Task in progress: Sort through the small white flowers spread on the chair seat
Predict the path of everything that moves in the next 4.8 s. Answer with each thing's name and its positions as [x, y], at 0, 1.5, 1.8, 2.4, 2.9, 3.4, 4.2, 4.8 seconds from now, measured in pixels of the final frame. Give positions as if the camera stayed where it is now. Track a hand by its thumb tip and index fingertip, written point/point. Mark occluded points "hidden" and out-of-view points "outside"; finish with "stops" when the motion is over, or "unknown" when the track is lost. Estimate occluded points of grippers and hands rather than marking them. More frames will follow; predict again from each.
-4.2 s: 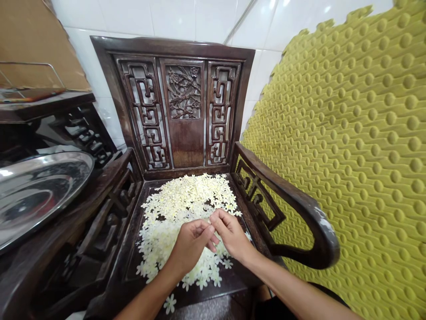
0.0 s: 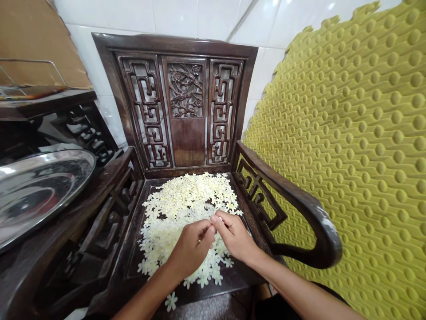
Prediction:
left hand: [215, 226]/[215, 241] [209, 224]/[210, 239] [213, 225]/[215, 241] [211, 221]/[214, 235] [210, 223]/[211, 226] [208, 224]/[207, 233] [219, 228]/[217, 238] [205, 223]/[207, 233]
right hand: [213, 217]/[217, 235] [209, 217]/[207, 227] [212, 217]/[213, 230] [220, 205]/[218, 226] [216, 210]/[213, 219] [208, 223]/[209, 224] [214, 214]/[221, 231] [211, 217]/[210, 224]

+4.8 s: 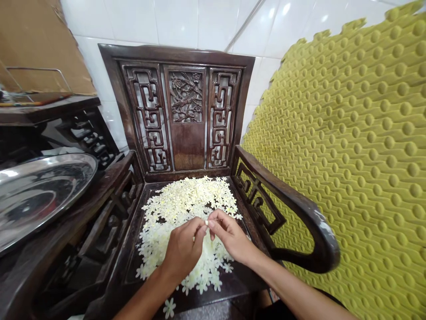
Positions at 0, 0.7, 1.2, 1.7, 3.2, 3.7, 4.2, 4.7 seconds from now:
small white flower cluster: [206, 223] [215, 225] [206, 223] [213, 225] [207, 224] [210, 230] [212, 228] [209, 226]
left hand: [205, 226]/[207, 237] [212, 229]/[214, 240] [203, 225]/[206, 236] [214, 229]/[213, 243] [206, 226]/[208, 236] unknown
right hand: [210, 221]/[210, 227] [219, 210]/[216, 229] [210, 221]/[209, 226] [215, 216]/[217, 231] [209, 219]/[209, 225] [208, 219]/[210, 230] [211, 214]/[212, 231] [211, 216]/[211, 235]

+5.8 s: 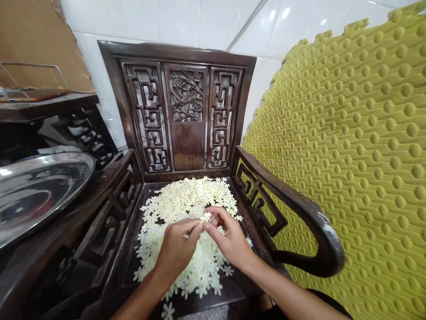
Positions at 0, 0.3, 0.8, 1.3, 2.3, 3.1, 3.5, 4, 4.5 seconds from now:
right hand: [207, 224]/[207, 212] [208, 223]/[210, 219] [213, 220]/[211, 219] [211, 222]/[209, 222] [207, 224]/[207, 226] [207, 224]/[210, 227] [205, 226]/[207, 228] [209, 226]/[210, 235] [209, 228]/[209, 228]

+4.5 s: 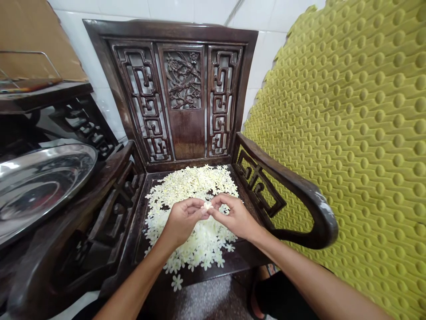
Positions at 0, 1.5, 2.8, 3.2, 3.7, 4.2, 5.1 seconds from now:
small white flower cluster: [207, 206] [207, 207] hidden [236, 289] stops
small white flower: hidden hidden hidden hidden [214, 191] [193, 194] [196, 198]
left hand: [209, 209]/[208, 207] [208, 209]/[206, 205] [200, 211]/[200, 212] [199, 221]/[200, 218] [195, 221]/[195, 219] [199, 198]/[198, 190] [201, 198]/[199, 200]
right hand: [210, 210]/[211, 210] [213, 210]/[211, 215] outside [223, 205]/[218, 198] [216, 193]/[215, 194] [195, 192]/[195, 195] [198, 198]/[200, 199]

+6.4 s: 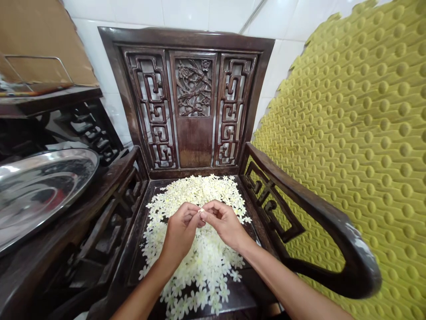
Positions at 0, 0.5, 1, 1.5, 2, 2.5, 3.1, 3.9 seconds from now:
left hand: [204, 212]/[202, 213] [209, 216]/[207, 215] [197, 215]/[205, 213] [197, 215]/[206, 214] [195, 218]/[206, 218] [199, 214]/[205, 218] [206, 214]/[204, 205] [199, 217]/[205, 216]
right hand: [202, 212]/[203, 215] [209, 206]/[211, 221] [203, 211]/[199, 215] [203, 215]/[200, 213] [205, 209]/[202, 218] [205, 209]/[202, 220] [206, 209]/[198, 212] [204, 215]/[204, 223]

